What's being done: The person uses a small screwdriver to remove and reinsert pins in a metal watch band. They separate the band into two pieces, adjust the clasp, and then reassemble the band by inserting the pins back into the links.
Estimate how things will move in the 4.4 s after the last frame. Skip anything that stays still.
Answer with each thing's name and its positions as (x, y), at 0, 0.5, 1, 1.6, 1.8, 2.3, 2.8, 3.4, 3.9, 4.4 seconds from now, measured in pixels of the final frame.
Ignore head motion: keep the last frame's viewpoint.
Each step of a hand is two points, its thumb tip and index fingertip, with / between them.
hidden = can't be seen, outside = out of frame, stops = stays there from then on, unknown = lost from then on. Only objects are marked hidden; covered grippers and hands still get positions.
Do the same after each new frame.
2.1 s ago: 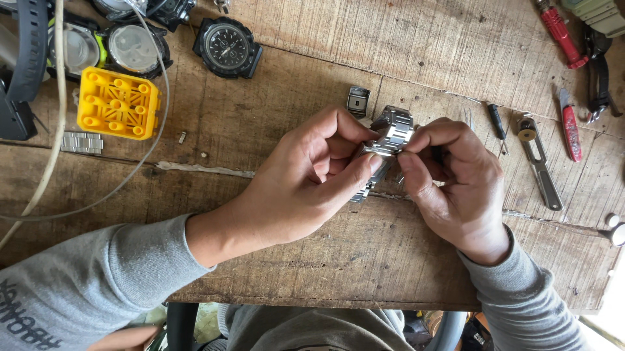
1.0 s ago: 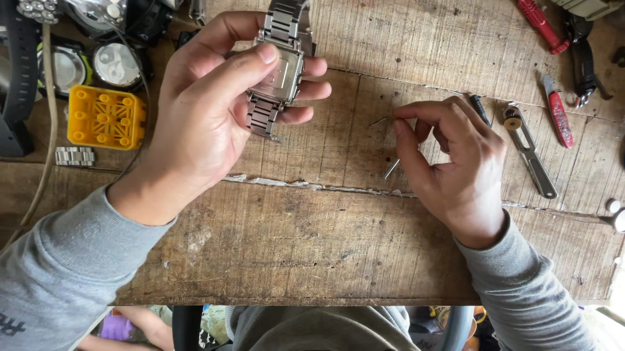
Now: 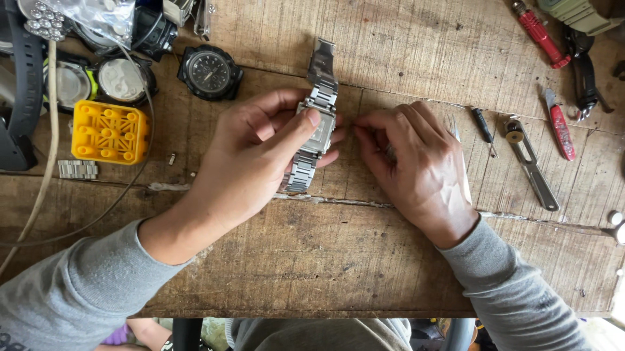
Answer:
silver metal-band wristwatch: (314, 129) (326, 152) (328, 155) (330, 160) (329, 162) (327, 163) (327, 165) (334, 164) (339, 163) (347, 171)
small black-handled screwdriver: hidden hidden hidden hidden hidden hidden hidden hidden (470, 137) (450, 170)
left hand: (316, 124)/(330, 113) (328, 149)/(348, 140) (332, 145)/(354, 147) (330, 153)/(357, 147) (328, 153)/(353, 150) (328, 149)/(353, 149) (331, 149)/(354, 150) (336, 148)/(358, 152) (337, 161)/(365, 149) (352, 176)/(367, 158)
right hand: (359, 130)/(368, 126) (358, 142)/(361, 136) (362, 144)/(363, 135) (370, 146)/(367, 144) (371, 146)/(369, 147) (369, 145)/(367, 143) (370, 147)/(369, 145) (375, 152)/(373, 148) (485, 134)/(480, 125) (454, 171)/(485, 159)

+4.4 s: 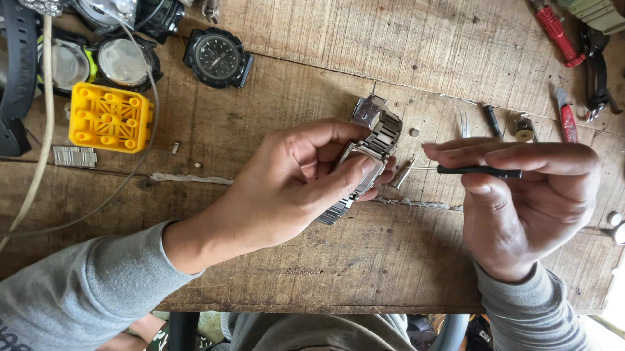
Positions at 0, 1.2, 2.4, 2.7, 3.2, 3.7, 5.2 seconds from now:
silver metal-band wristwatch: (360, 169) (361, 170) (349, 160) (347, 160) (345, 162) (344, 161) (350, 154)
small black-handled screwdriver: (467, 171) (440, 172) (414, 180) (405, 176) (396, 175) (398, 178) (422, 180)
left hand: (367, 174)/(381, 155) (371, 177)/(382, 165) (356, 165)/(371, 155) (355, 166)/(369, 154) (359, 168)/(369, 156) (357, 170)/(368, 155) (354, 162)/(366, 151)
right hand: (472, 171)/(504, 160) (444, 171)/(486, 159) (385, 175)/(429, 185) (397, 181)/(414, 161) (393, 173)/(411, 181) (387, 177)/(408, 185) (405, 174)/(414, 181)

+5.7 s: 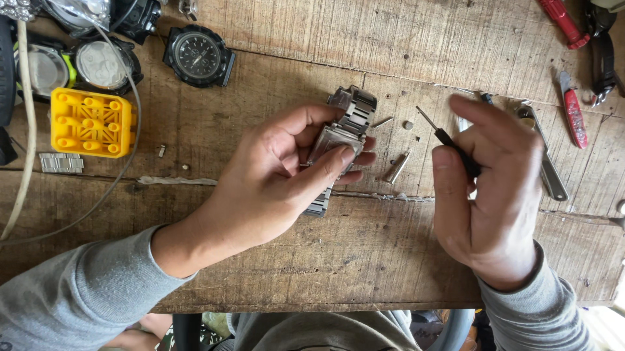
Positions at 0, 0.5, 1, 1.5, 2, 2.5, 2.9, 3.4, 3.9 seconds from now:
small black-handled screwdriver: (449, 143) (440, 164) (428, 167) (414, 168) (403, 171) (395, 173) (394, 175) (449, 156) (436, 156)
left hand: (345, 161)/(356, 136) (350, 166)/(359, 134) (350, 168)/(357, 137) (350, 169)/(360, 143) (350, 170)/(360, 144) (352, 173)/(364, 149) (352, 174)/(361, 152) (342, 149)/(361, 123) (337, 154)/(355, 104)
right hand: (446, 148)/(468, 105) (435, 169)/(463, 161) (438, 178)/(432, 162) (435, 169)/(423, 154) (416, 172)/(407, 160) (381, 173)/(405, 157) (379, 176)/(429, 201) (460, 151)/(468, 148) (434, 163)/(441, 143)

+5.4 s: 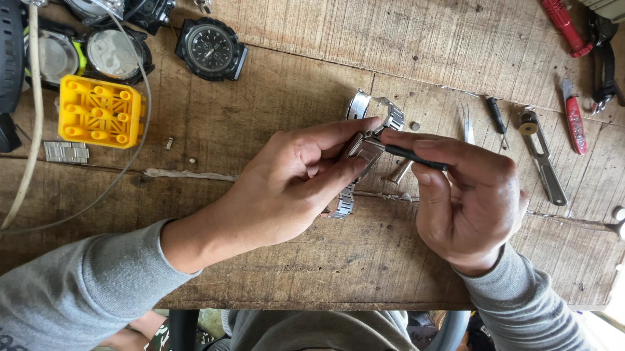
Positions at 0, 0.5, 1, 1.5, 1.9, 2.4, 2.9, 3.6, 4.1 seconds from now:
silver metal-band wristwatch: (361, 156) (360, 156) (364, 153) (366, 145) (383, 143) (395, 156) (384, 154) (388, 156) (400, 154)
small black-handled screwdriver: (407, 155) (396, 158) (422, 154) (451, 154) (450, 151) (441, 152) (447, 154) (469, 156) hidden
left hand: (360, 173)/(385, 123) (358, 172)/(385, 125) (361, 171)/(384, 117) (357, 179)/(380, 103) (375, 218)/(391, 95) (385, 252)/(406, 116) (376, 201)/(402, 113) (369, 195)/(393, 94) (384, 211)/(424, 119)
right hand: (428, 166)/(433, 149) (412, 165)/(413, 159) (445, 167)/(448, 152) (401, 155)/(409, 136) (374, 175)/(411, 134) (379, 179)/(408, 140) (395, 167)/(411, 140) (420, 174)/(399, 153) (421, 171)/(421, 141)

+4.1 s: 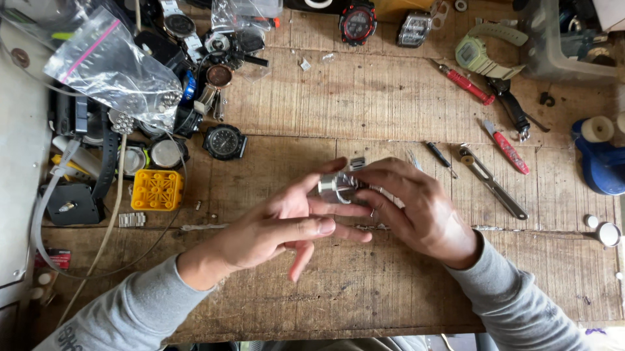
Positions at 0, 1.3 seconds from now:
left hand: (329, 222)/(351, 162) (317, 188)/(328, 189)
right hand: (364, 197)/(358, 177) (357, 188)/(348, 194)

